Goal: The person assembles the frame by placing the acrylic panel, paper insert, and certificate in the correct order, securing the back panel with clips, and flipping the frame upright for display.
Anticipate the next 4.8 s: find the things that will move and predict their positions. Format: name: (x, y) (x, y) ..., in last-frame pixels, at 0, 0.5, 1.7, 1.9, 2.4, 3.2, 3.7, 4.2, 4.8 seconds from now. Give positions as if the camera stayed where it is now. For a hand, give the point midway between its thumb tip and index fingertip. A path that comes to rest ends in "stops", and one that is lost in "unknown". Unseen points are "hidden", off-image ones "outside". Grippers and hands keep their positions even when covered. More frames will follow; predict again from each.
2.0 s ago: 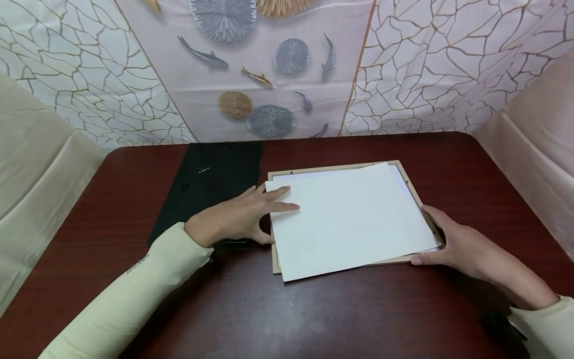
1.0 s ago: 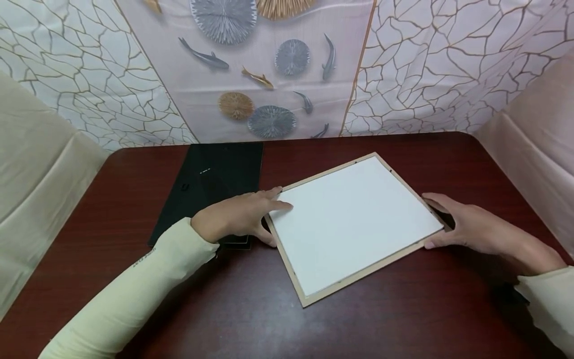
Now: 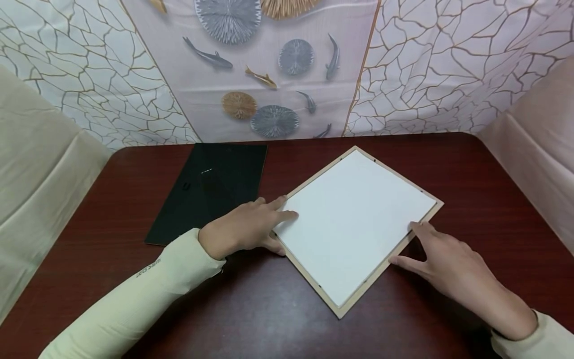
light wooden picture frame: (352, 222) (344, 219) (317, 204) stops
white paper sheet: (352, 222) (344, 218) (317, 203) stops
left hand: (296, 234) (295, 242) (290, 251) (282, 243) (225, 227) (205, 224) stops
right hand: (404, 240) (395, 227) (366, 201) (367, 216) (373, 249) stops

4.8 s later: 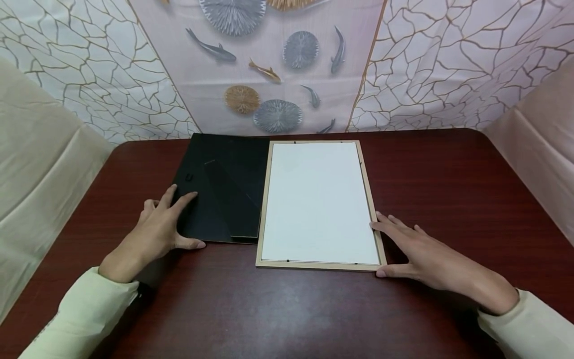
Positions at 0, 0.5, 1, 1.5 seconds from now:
black back panel with stand: (222, 185) (222, 184) (211, 186) (226, 187)
left hand: (208, 217) (206, 214) (195, 218) (208, 222)

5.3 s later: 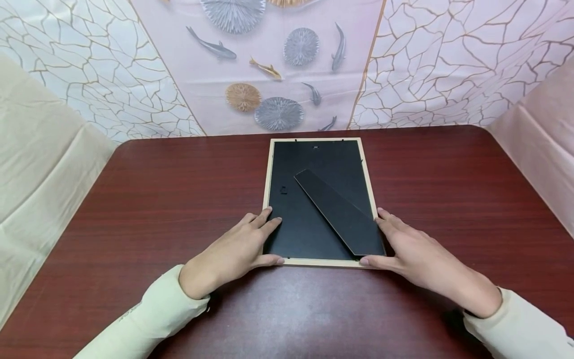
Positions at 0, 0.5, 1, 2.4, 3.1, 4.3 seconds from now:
right hand: (369, 237) (369, 238) (361, 229) (363, 232) (366, 229) (375, 247)

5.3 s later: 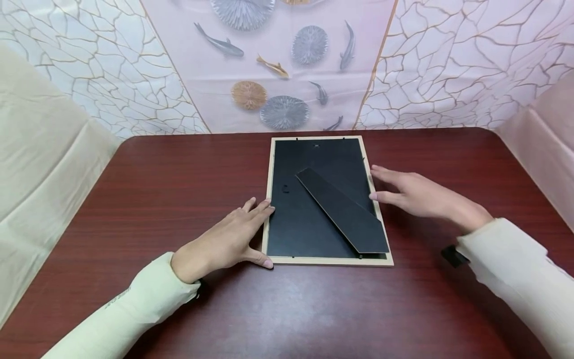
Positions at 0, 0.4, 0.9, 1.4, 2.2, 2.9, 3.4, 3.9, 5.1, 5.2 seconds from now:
right hand: (374, 183) (366, 169) (369, 169) (368, 169) (360, 160) (349, 144) (348, 146) (348, 147) (306, 144) (307, 143)

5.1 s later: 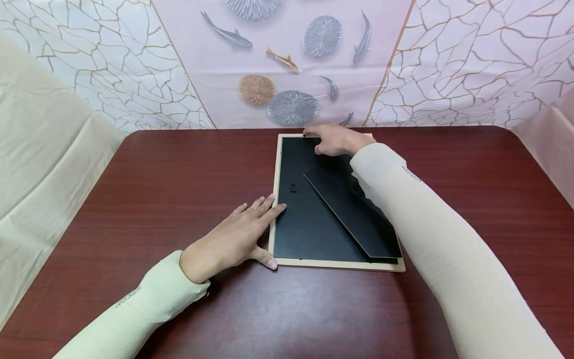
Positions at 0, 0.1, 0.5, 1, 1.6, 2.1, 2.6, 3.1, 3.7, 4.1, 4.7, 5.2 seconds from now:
right hand: (315, 141) (315, 141) (316, 141) (316, 143) (301, 150) (291, 155) (295, 155) (298, 156) (299, 162) (297, 222) (293, 238) (295, 240)

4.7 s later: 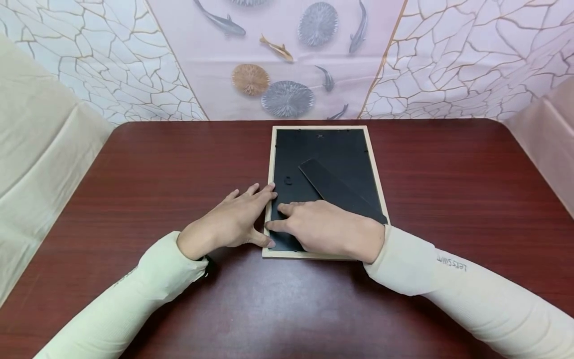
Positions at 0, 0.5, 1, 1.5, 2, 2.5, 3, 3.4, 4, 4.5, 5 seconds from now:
right hand: (288, 231) (290, 234) (293, 238) (294, 231) (295, 229) (295, 221) (295, 219) (296, 220) (341, 157) (339, 140) (342, 149)

